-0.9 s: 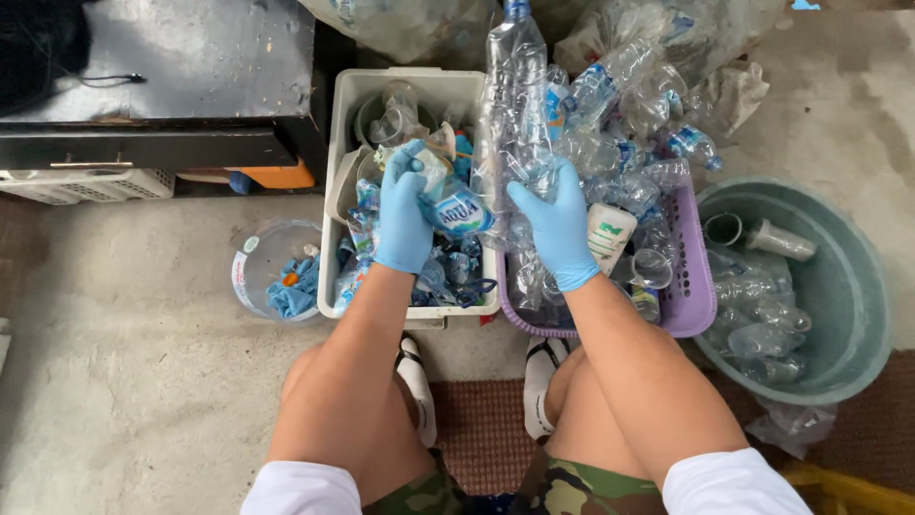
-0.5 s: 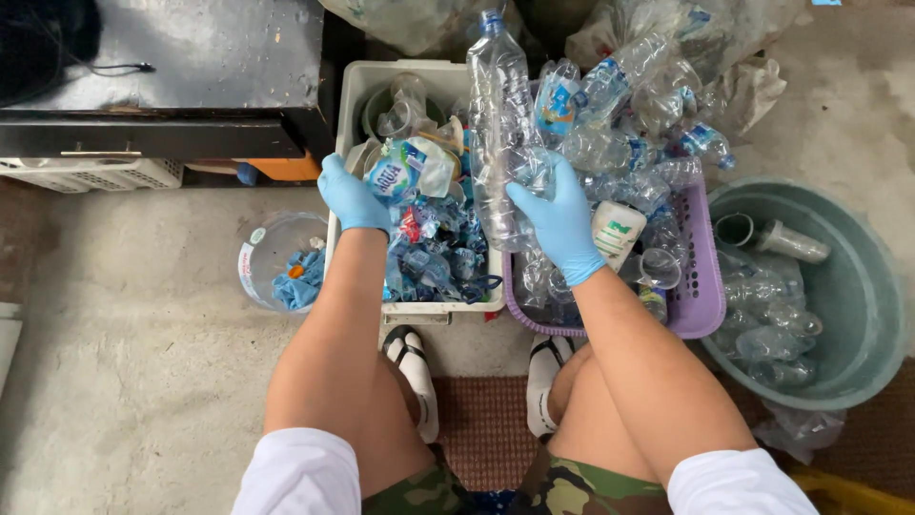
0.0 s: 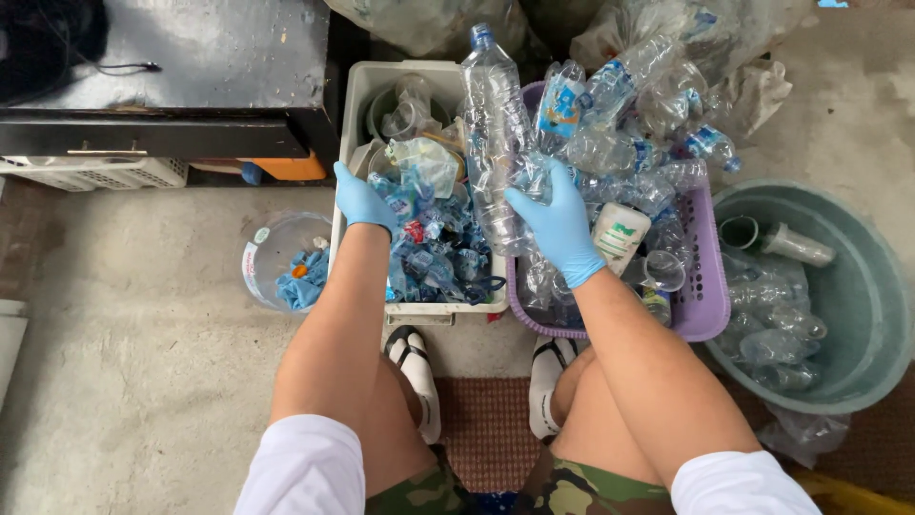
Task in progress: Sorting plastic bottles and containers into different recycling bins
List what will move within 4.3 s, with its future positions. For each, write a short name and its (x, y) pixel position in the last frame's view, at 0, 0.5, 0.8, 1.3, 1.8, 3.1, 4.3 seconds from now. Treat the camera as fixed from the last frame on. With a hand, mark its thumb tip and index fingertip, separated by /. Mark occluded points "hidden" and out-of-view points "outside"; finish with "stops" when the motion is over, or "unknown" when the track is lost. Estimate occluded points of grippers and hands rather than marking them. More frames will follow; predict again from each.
large clear plastic bottle: (497, 143) (499, 151) (593, 150) (760, 225) (747, 271) hidden hidden
small clear bottle with blue neck ring: hidden hidden hidden (587, 188) (587, 188) (593, 187) (537, 222)
left hand: (360, 156)/(360, 172) (453, 139)/(449, 131) (534, 160)/(534, 152) (651, 257)/(657, 244) (650, 250)/(656, 241) (585, 211)/(590, 200) (510, 172)/(519, 136)
right hand: (510, 188)/(534, 160) (518, 197)/(542, 160) (597, 189)/(626, 172) (779, 233)/(794, 236) (742, 280)/(764, 285) (645, 183)/(656, 196) (536, 285)/(530, 238)

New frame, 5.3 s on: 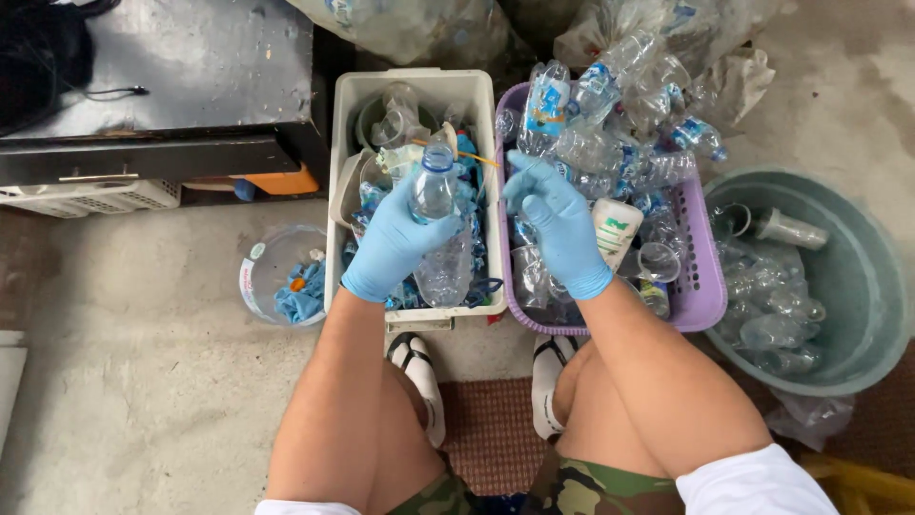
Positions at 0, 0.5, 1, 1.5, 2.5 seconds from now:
small clear bottle with blue neck ring: (439, 229) (434, 202) (447, 198) (427, 191) (330, 167)
left hand: (470, 216)/(458, 173) (462, 214)/(439, 163) (463, 217)/(440, 160) (435, 212)/(416, 158) (364, 179)/(338, 151)
right hand: (527, 195)/(512, 157) (504, 255)/(490, 253) (499, 215)/(505, 180) (531, 183)/(521, 193) (559, 163)/(573, 131)

